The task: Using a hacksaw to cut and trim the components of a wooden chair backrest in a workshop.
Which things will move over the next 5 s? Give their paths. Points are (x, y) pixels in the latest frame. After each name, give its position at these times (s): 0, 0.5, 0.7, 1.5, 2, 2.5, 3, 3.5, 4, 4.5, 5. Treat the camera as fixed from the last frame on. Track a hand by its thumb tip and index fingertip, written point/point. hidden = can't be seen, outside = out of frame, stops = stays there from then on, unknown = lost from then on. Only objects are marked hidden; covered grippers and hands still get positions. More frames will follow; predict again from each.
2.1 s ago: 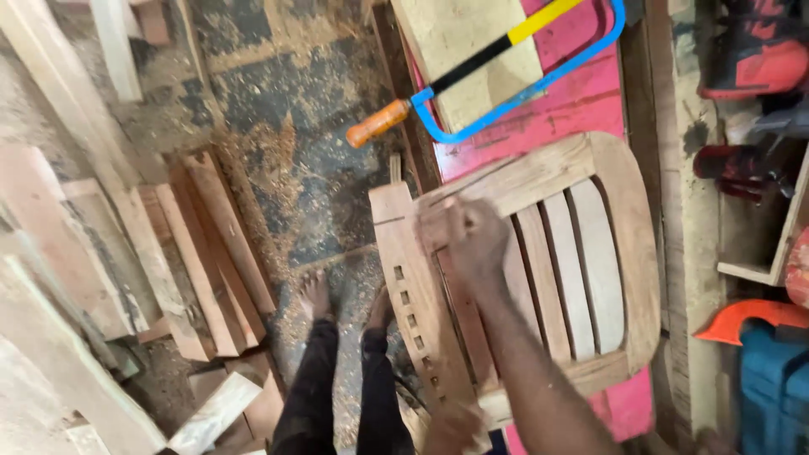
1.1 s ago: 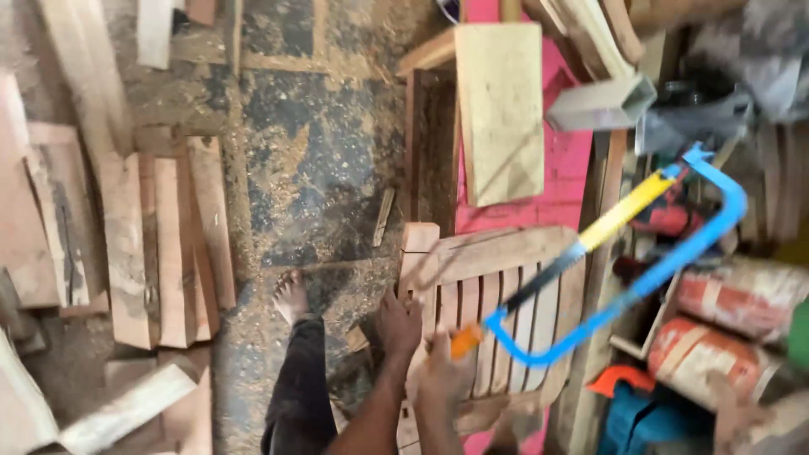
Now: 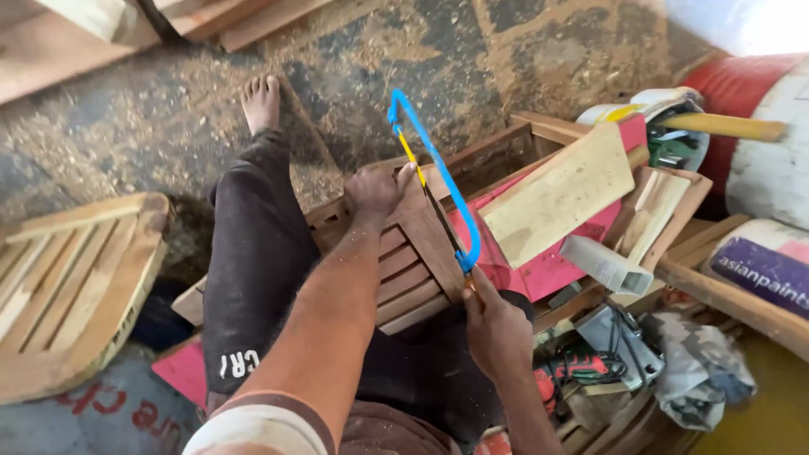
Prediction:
blue hacksaw with orange handle: (437, 192) (446, 210) (454, 215) (458, 212) (459, 208) (426, 168) (469, 217) (452, 199) (461, 207) (446, 184) (438, 183)
slatted wooden chair backrest with mortise holes: (386, 265) (393, 267) (403, 270) (414, 264) (403, 251) (356, 259) (353, 258) (348, 248) (341, 250) (338, 239) (334, 240)
left hand: (412, 164)/(390, 177) (414, 168)/(397, 185) (417, 169)/(400, 191) (417, 171)/(406, 185) (415, 161)/(402, 174) (413, 170)/(402, 180) (409, 166)/(400, 179) (410, 162)/(400, 173) (405, 161)/(394, 173) stops
right hand: (468, 292)/(476, 268) (488, 290)/(490, 266) (491, 297)/(495, 269) (488, 285)/(485, 263) (489, 264)/(494, 242) (450, 228)/(452, 214) (494, 298)/(487, 287) (471, 273)/(475, 268) (476, 262)/(489, 257) (438, 210)/(451, 212) (434, 209)/(444, 209)

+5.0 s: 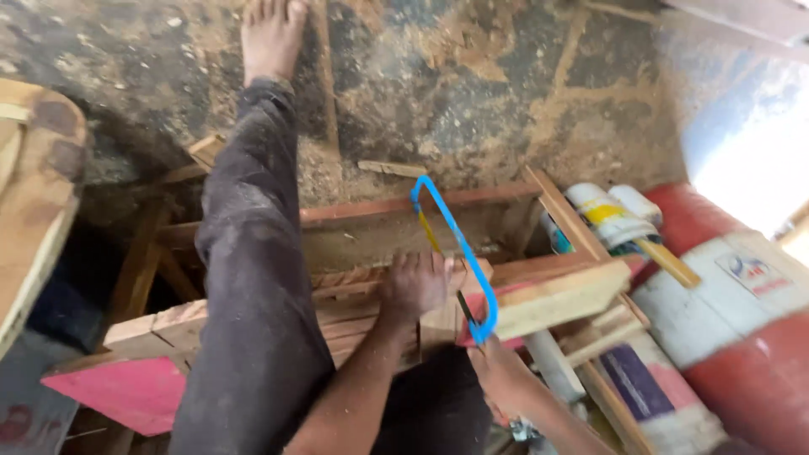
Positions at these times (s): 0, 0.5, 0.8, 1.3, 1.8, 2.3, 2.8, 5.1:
blue hacksaw with orange handle: (456, 263) (451, 244) (486, 295) (481, 293) (467, 271) (451, 250) (457, 256) hidden
left hand: (451, 262)/(433, 266) (451, 256)/(433, 263) (452, 252)/(436, 259) (451, 257)/(434, 264) (453, 255)/(435, 261) (455, 252)/(435, 258) (449, 260)/(435, 260) (275, 223)/(273, 218)
right hand: (467, 338)/(471, 330) (464, 328)/(466, 326) (501, 372)/(503, 356) (501, 388)/(501, 367) (476, 354)/(483, 345) (487, 351)/(490, 347) (464, 338)/(465, 338) unknown

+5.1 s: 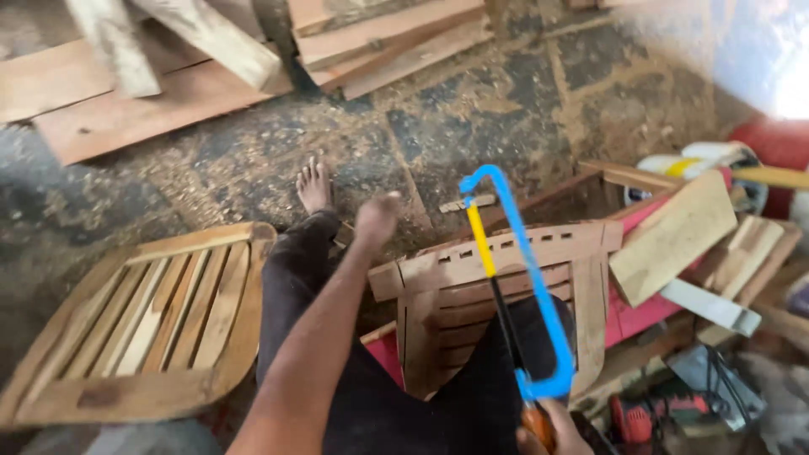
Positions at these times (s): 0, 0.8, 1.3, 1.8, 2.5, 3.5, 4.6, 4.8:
blue hacksaw with orange handle: hidden (422, 282) (429, 273) (434, 290) (443, 290) (433, 273) (426, 256) (443, 295)
left hand: (401, 198)/(399, 206) (379, 192)/(383, 187) (381, 192)/(382, 201) (388, 204)/(390, 210) (399, 217)/(402, 228) (402, 207)/(405, 215) (399, 197)/(400, 210) (410, 225)/(415, 226)

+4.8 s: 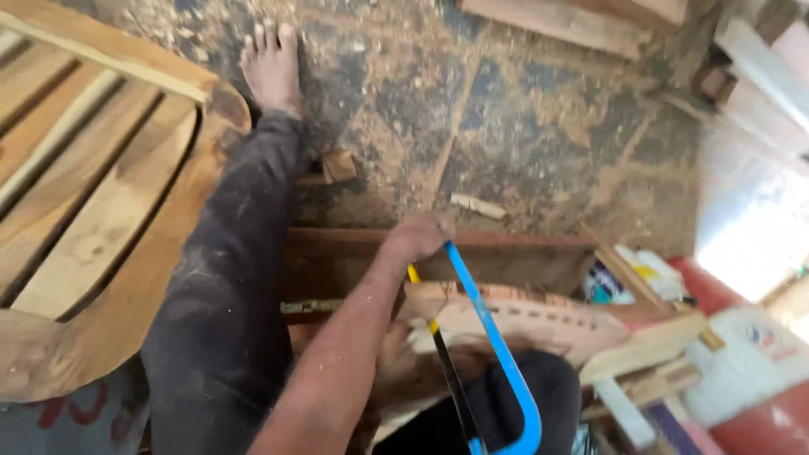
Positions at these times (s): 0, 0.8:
blue hacksaw with orange handle: (475, 354) (451, 321)
left hand: (442, 226)/(440, 225) (434, 198)/(423, 195)
right hand: (502, 348)/(506, 350) (460, 393)/(456, 370)

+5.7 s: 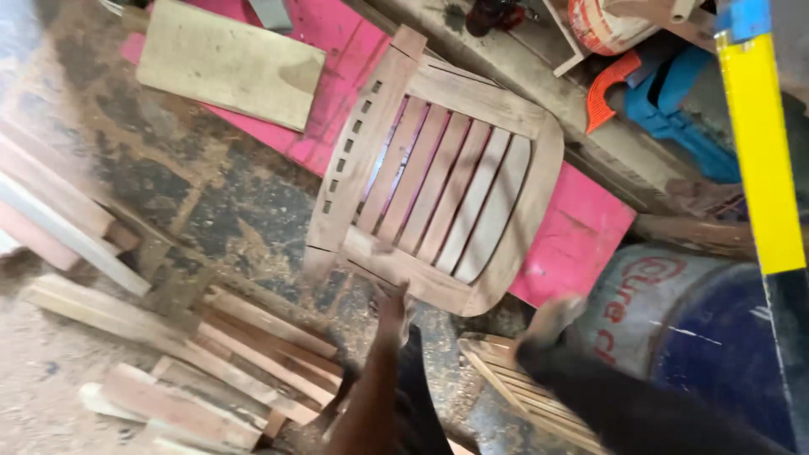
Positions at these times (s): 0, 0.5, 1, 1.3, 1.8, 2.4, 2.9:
blue hacksaw with orange handle: hidden hidden (502, 408) (461, 336) (422, 305) (375, 288) (360, 277)
left hand: (412, 304)/(408, 282) outside (153, 317)/(146, 311) (195, 138)/(198, 132) (416, 186)/(438, 177) (422, 213)/(451, 209) (422, 209)/(450, 205)

